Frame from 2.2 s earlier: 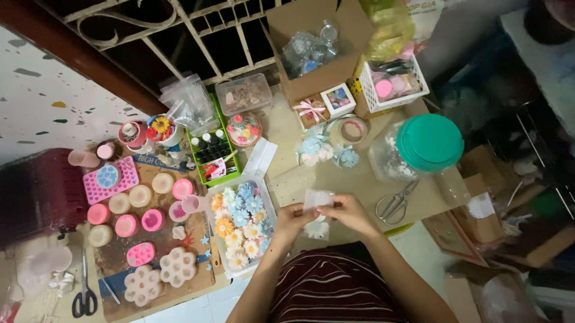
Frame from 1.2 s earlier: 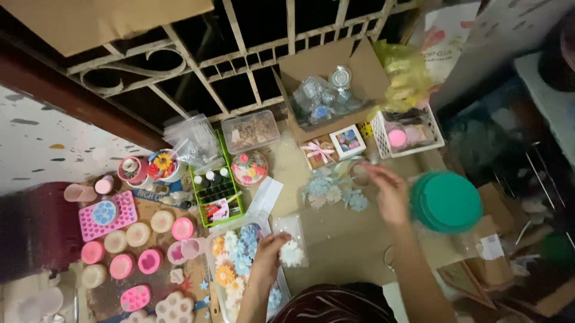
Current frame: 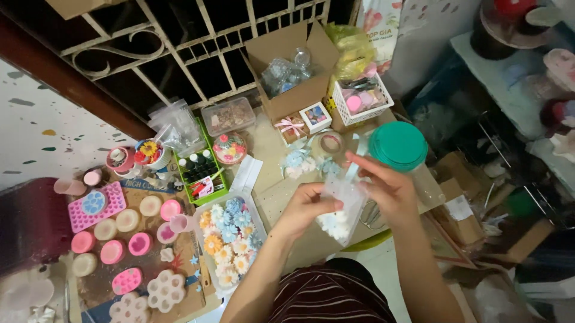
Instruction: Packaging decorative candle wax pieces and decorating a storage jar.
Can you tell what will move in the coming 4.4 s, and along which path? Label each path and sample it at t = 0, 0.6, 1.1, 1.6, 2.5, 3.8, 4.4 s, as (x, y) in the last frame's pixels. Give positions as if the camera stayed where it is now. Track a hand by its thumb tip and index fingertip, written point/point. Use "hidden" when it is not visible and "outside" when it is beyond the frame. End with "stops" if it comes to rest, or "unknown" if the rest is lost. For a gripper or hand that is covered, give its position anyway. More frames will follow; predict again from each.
small clear bag with white wax flower: (341, 212) (333, 222) (332, 217) (337, 195) (337, 198) (418, 149) (406, 140)
light blue ribbon strip: (354, 164) hidden hidden hidden hidden (454, 129) (438, 121)
left hand: (338, 204)/(342, 193) (333, 221)/(333, 212) (333, 221)/(340, 213) (339, 188)/(333, 186) (346, 187)/(327, 189) (417, 136)/(414, 137) (404, 130)/(403, 131)
right hand: (361, 187)/(351, 162) (375, 196)/(370, 188) (356, 220)/(344, 208) (354, 199)/(347, 195) (356, 194)/(351, 196) (428, 137)/(421, 136) (419, 127)/(413, 128)

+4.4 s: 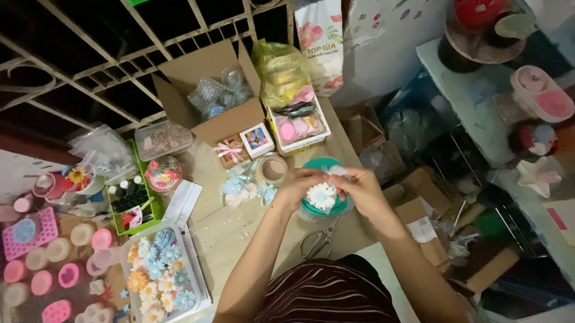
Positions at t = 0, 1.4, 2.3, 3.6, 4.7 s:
small clear bag with white wax flower: (323, 190) (324, 179) (326, 175) (323, 170) (321, 173)
light blue ribbon strip: (340, 182) (315, 164) (338, 165) (334, 161) (317, 177)
left hand: (324, 177)/(325, 177) (325, 171)/(322, 168) (327, 164)/(321, 163) (318, 157)/(312, 158) (315, 163)/(312, 161)
right hand: (334, 179)/(330, 178) (330, 167)/(328, 160) (352, 170)/(355, 165) (353, 169)/(354, 162) (320, 198)/(322, 190)

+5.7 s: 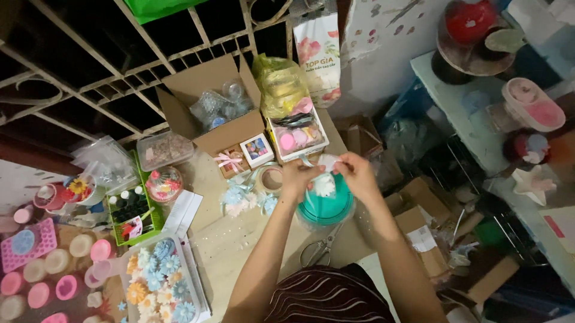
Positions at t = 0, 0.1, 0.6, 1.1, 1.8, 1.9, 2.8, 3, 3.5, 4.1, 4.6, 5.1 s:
light blue ribbon strip: (311, 175) (311, 176) (312, 168) (295, 170) (326, 180) (326, 180) (332, 179) (326, 179) (339, 172) (344, 168) (342, 170) (339, 174)
left hand: (322, 167)/(319, 167) (324, 169)/(319, 170) (325, 168)/(319, 172) (316, 171)/(316, 170) (326, 167)/(325, 169) (325, 165)/(324, 170) (326, 170)/(324, 170) (325, 168)/(321, 170) (323, 171)/(319, 164) (322, 181)/(320, 176) (323, 173)/(323, 168) (317, 165)/(317, 165)
right hand: (337, 165)/(336, 164) (337, 164)/(338, 162) (333, 155)/(334, 151) (307, 179)/(306, 175) (333, 187)/(329, 184) (335, 185)/(330, 183) (337, 184)/(340, 181) (332, 186)/(333, 182) (349, 168)/(351, 164) (356, 162)/(356, 160) (349, 168)/(351, 165) (349, 169)/(350, 168)

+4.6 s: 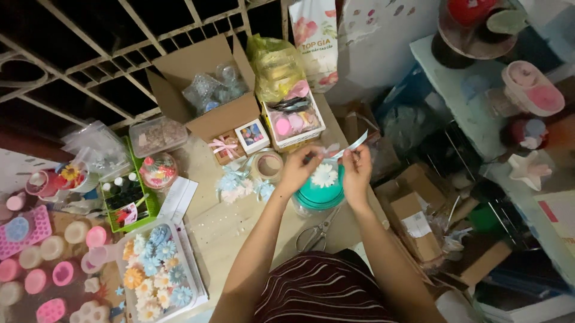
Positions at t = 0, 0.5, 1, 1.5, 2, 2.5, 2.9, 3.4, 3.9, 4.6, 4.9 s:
light blue ribbon strip: (340, 154) (337, 158) (334, 160) (333, 163) (325, 167) (324, 168) (325, 162) (332, 158) (337, 151) (337, 154) (337, 156)
left hand: (321, 158)/(320, 152) (315, 149)/(315, 150) (311, 149)/(314, 151) (314, 153)/(315, 156) (318, 157)/(316, 159) (319, 155)/(319, 159) (307, 147)/(312, 150) (314, 161)/(310, 160) (322, 154)/(317, 146) (319, 148)/(319, 155) (317, 151)/(318, 159)
right hand: (347, 152)/(349, 149) (347, 153)/(348, 152) (347, 156)/(347, 154) (358, 156)/(357, 155) (338, 166)/(338, 154) (334, 168)/(332, 169) (334, 158)/(332, 156) (334, 158)/(332, 158) (335, 154)/(332, 153) (343, 151)/(338, 157) (342, 153)/(338, 156)

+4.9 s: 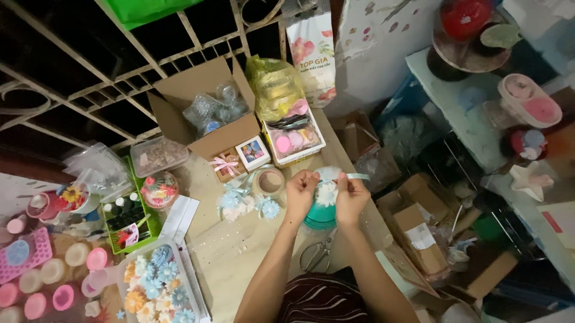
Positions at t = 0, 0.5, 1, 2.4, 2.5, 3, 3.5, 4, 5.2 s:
small clear bag with white wax flower: (327, 188) (327, 189) (322, 198) (322, 199) (324, 200) (326, 198) (325, 197) (327, 194) (320, 194)
light blue ribbon strip: (337, 179) (336, 179) (334, 181) (336, 178) (338, 178) (339, 178) (341, 181) (344, 188) (326, 193)
left hand: (317, 174)/(317, 182) (316, 174)/(318, 179) (319, 160)/(319, 155) (323, 190)/(319, 183) (323, 189)/(321, 185) (323, 188)/(319, 186) (324, 190)/(316, 189) (327, 187)/(324, 184) (322, 178)/(321, 180)
right hand: (342, 175)/(337, 178) (349, 174)/(343, 174) (323, 191)/(323, 186) (330, 180)/(329, 175) (330, 179)/(329, 175) (338, 175)/(340, 179) (345, 175)/(349, 184) (335, 199)/(337, 194) (330, 189)/(328, 186)

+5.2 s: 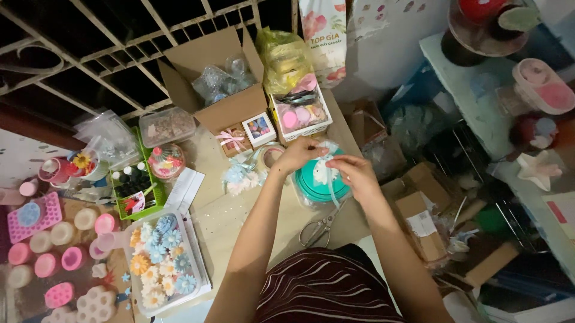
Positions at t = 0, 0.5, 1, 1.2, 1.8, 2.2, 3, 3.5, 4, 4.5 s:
light blue ribbon strip: (330, 168) (330, 163) (331, 164) (330, 165) (330, 161) (329, 160) (330, 159) (327, 159) stops
left hand: (327, 152)/(326, 155) (307, 160)/(309, 158) (321, 155)/(322, 153) (322, 154)/(322, 154) (323, 153)/(325, 147) (323, 153)/(327, 142) (325, 149)/(327, 137) (320, 148)/(317, 135) (319, 153)/(314, 137) (315, 152)/(307, 144)
right hand: (335, 164)/(332, 161) (333, 161)/(330, 159) (334, 156)/(333, 153) (334, 154)/(332, 154) (334, 152)/(333, 148) (332, 150)/(329, 149) (330, 151)/(329, 150) (330, 154)/(328, 151) (326, 157)/(327, 154) (334, 159)/(334, 158)

